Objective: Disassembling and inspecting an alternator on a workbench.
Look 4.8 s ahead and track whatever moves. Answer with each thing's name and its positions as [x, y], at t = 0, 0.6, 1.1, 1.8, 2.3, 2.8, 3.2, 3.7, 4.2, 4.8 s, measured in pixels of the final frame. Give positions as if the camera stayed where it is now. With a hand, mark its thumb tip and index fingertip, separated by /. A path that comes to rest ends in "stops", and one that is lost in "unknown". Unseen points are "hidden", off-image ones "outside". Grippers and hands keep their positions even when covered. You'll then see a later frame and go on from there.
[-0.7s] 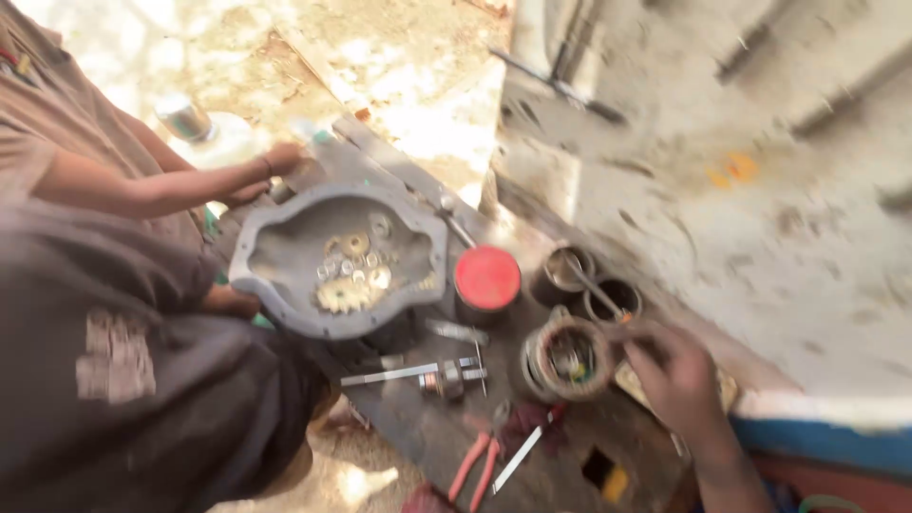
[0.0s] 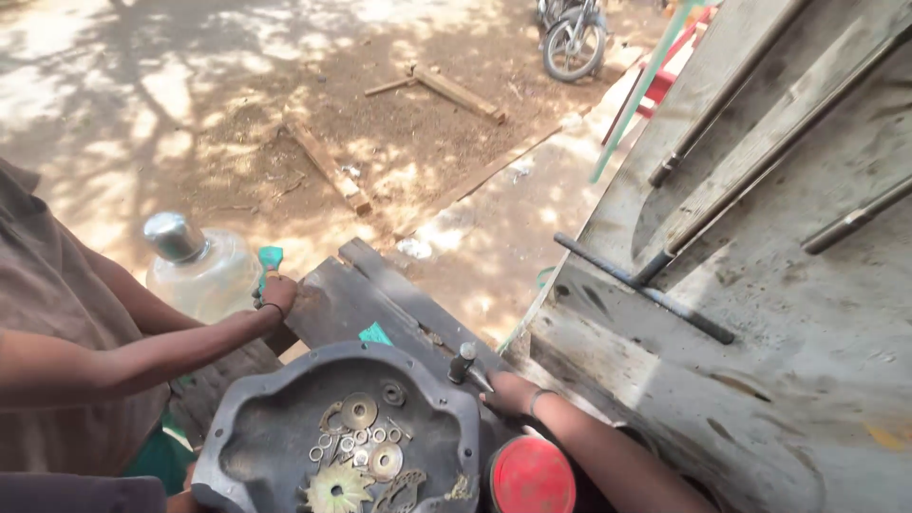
metal-headed hammer: [472, 372] outside outside outside outside outside outside outside outside outside
left hand: [321, 290]/[317, 286] outside outside outside outside outside outside outside outside outside
right hand: [482, 395]/[489, 382] outside outside outside outside outside outside outside outside outside

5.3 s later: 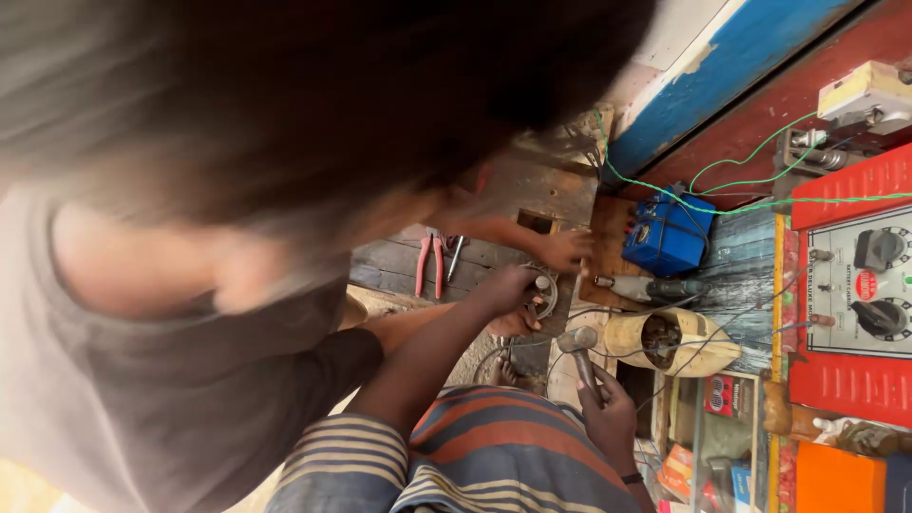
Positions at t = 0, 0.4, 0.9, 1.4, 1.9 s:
metal-headed hammer: [584, 363] [585, 356] [575, 321] [612, 327] [571, 320]
short steel punch: [542, 284] [541, 288] [543, 296] [548, 304] [547, 304]
right hand: [581, 385]/[590, 367] [581, 378]/[588, 361] [570, 343]/[580, 315] [593, 351]/[592, 331] [573, 351]/[576, 320]

